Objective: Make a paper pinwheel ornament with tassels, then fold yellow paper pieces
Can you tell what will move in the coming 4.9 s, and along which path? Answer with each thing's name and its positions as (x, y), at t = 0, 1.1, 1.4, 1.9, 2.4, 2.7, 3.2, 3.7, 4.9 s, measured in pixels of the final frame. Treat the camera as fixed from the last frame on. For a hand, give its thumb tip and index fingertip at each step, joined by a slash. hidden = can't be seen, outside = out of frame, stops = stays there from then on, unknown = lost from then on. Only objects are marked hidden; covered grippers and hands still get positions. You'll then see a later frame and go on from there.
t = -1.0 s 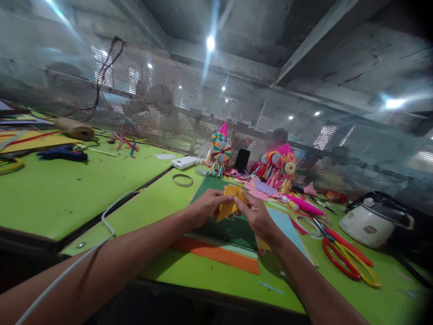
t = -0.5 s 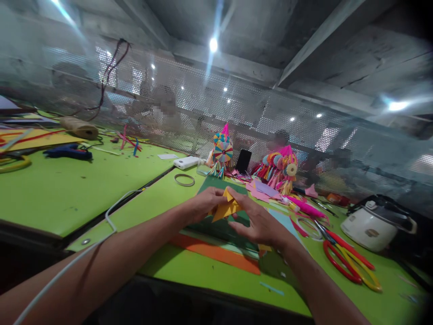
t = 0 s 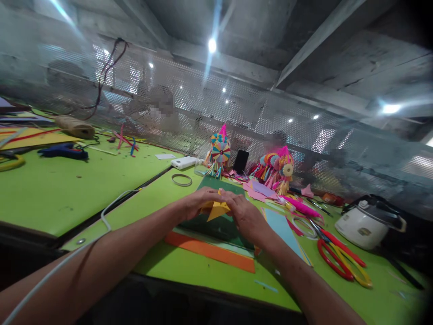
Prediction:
folded yellow paper piece: (219, 209) (222, 206) (221, 210) (221, 210) (223, 209) (223, 211) (226, 214) (228, 213) (227, 205)
left hand: (226, 202)/(229, 202) (231, 208)/(229, 209) (230, 213)/(227, 214) (229, 215)/(226, 217) (230, 214)/(228, 217) (230, 217)/(228, 219) (232, 220)/(229, 223) (234, 217)/(232, 221) (233, 208)/(231, 211)
right hand: (234, 211)/(221, 191) (234, 200)/(231, 212) (231, 208)/(234, 216) (229, 211)/(233, 215) (231, 204)/(234, 215) (231, 204)/(232, 213) (230, 202)/(232, 213) (231, 202)/(233, 210) (234, 198)/(232, 210)

